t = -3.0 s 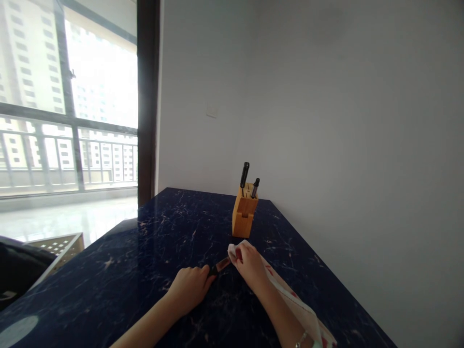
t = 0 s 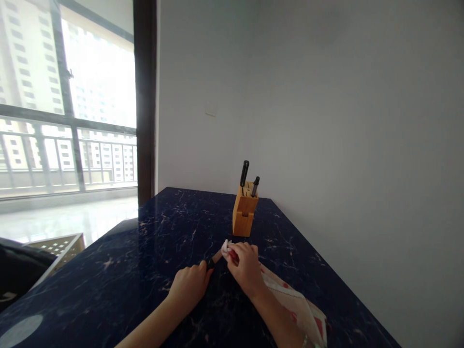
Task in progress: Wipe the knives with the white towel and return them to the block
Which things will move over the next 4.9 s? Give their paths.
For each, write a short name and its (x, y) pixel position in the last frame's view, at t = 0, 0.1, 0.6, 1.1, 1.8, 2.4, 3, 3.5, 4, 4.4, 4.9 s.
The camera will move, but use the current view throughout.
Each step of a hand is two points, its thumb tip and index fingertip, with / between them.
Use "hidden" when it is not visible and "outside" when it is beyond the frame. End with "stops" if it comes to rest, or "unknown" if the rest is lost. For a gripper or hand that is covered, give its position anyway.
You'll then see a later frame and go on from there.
black-handled kitchen knife: (215, 258) (213, 266) (213, 268) (214, 268) (217, 257) (221, 251) (221, 253) (221, 251) (213, 241) (215, 246) (221, 256)
left hand: (210, 268)/(204, 273) (212, 270)/(206, 276) (213, 271)/(206, 276) (213, 272)/(206, 276) (213, 267)/(208, 270) (215, 266)/(213, 265) (215, 268)/(212, 267) (215, 267)/(213, 264) (209, 254)/(211, 254) (209, 258)/(210, 258) (215, 265)/(217, 263)
right hand: (232, 255)/(227, 249) (224, 260)/(219, 259) (224, 262)/(220, 262) (225, 264)/(221, 267) (230, 257)/(225, 257) (228, 258)/(223, 255) (228, 257)/(222, 255) (229, 258)/(222, 256) (238, 252)/(232, 251) (247, 244)/(249, 235) (232, 251)/(226, 252)

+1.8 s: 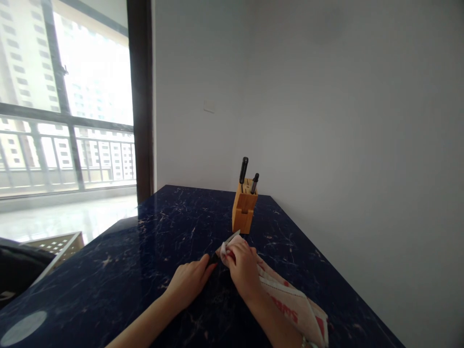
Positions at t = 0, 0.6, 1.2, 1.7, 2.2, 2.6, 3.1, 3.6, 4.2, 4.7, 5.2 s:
black-handled kitchen knife: (217, 254) (220, 249) (220, 250) (220, 248) (213, 238) (215, 243) (220, 253) (222, 254) (224, 258) (215, 243) (218, 250)
left hand: (213, 264)/(208, 267) (214, 264)/(213, 262) (214, 265)/(211, 264) (215, 264)/(212, 261) (208, 252)/(211, 252) (208, 255)/(209, 255) (214, 262)/(217, 260) (214, 263)/(217, 262) (216, 266)/(217, 267) (210, 255)/(211, 255) (215, 260)/(217, 258)
right hand: (230, 254)/(225, 254) (228, 255)/(222, 253) (227, 254)/(221, 252) (228, 255)/(221, 253) (238, 249)/(232, 248) (247, 241)/(249, 232) (231, 248)/(226, 249) (234, 246)/(229, 250) (248, 240)/(245, 240) (253, 237)/(251, 238) (228, 252)/(221, 252)

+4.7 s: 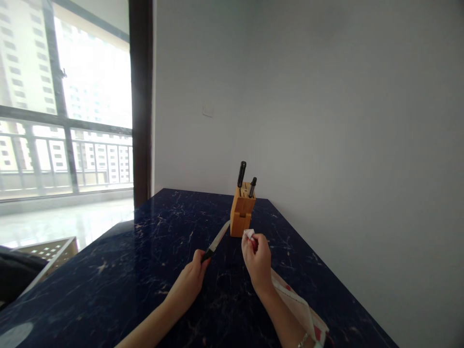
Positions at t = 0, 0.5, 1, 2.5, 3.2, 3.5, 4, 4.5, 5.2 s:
black-handled kitchen knife: (213, 247) (216, 254) (218, 251) (218, 262) (217, 250) (216, 259) (208, 241) (197, 240) (186, 243)
white towel with red print: (287, 297) (273, 297) (273, 297) (273, 295) (273, 295) (273, 295) (274, 294) (268, 291) (265, 291)
left hand: (208, 259)/(209, 259) (213, 265)/(215, 262) (212, 266)/(215, 262) (214, 268)/(217, 263) (212, 262)/(213, 263) (213, 267)/(215, 263) (208, 254)/(208, 254) (207, 253)/(206, 250) (186, 241)/(188, 244)
right hand: (251, 240)/(249, 241) (226, 256)/(219, 256) (225, 255)/(217, 254) (229, 252)/(223, 249) unknown

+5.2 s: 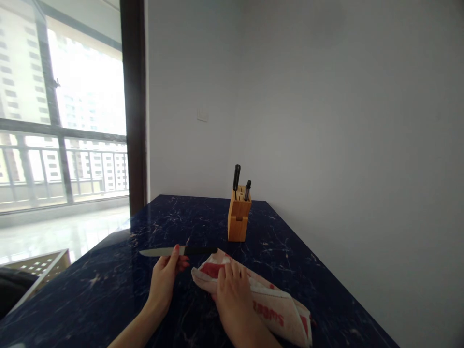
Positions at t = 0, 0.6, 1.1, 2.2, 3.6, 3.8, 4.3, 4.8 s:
black-handled kitchen knife: (181, 250) (191, 253) (195, 257) (198, 265) (201, 265) (199, 262) (196, 256) (194, 256)
white towel with red print: (263, 297) (270, 277) (270, 277) (258, 278) (266, 279) (277, 280) stops
left hand: (181, 249)/(183, 252) (193, 253)/(193, 252) (199, 255)/(199, 255) (208, 267)/(206, 276) (205, 261)/(204, 275) (199, 257)/(199, 274) (195, 254)/(198, 266) (187, 250)/(191, 246)
right hand: (219, 281)/(218, 270) (226, 273)/(224, 263) (231, 263)/(228, 259) (216, 267)/(213, 261) (227, 264)/(222, 261) (239, 260)/(233, 256) (220, 262)/(219, 264) (227, 258)/(225, 253)

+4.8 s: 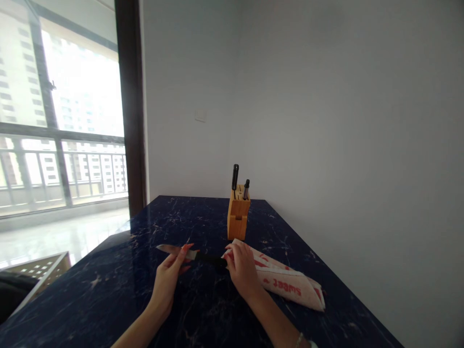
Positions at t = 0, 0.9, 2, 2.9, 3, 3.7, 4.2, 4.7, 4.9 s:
black-handled kitchen knife: (194, 255) (195, 256) (201, 259) (203, 259) (201, 259) (206, 260) stops
white towel with red print: (276, 276) (277, 279) (259, 276) (261, 278) (259, 277) (274, 280) (267, 280) (264, 280) (273, 281)
left hand: (187, 250)/(191, 246) (191, 252)/(190, 242) (205, 259)/(208, 253) stops
right hand: (227, 257)/(224, 252) (235, 251)/(233, 250) (218, 261)/(214, 260) (217, 262)/(213, 262) (216, 263)/(212, 262) (228, 257)/(226, 257) (223, 259)/(221, 259) (223, 259)/(219, 258) (229, 254)/(227, 254)

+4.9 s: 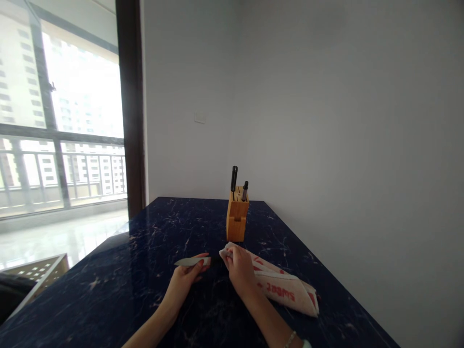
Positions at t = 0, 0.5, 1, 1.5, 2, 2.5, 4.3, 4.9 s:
black-handled kitchen knife: (207, 261) (206, 261) (207, 261) (207, 261) (207, 260) (207, 260) (205, 259) (199, 252)
white towel with red print: (271, 281) (272, 280) (272, 280) (272, 281) (272, 281) (272, 281) hidden (260, 278)
left hand: (204, 260)/(207, 254) (206, 260)/(208, 254) (205, 260)/(208, 254) (205, 259)/(207, 254) (205, 259)/(207, 255) (205, 259)/(207, 255) (204, 258)/(207, 254) (191, 255)/(194, 252)

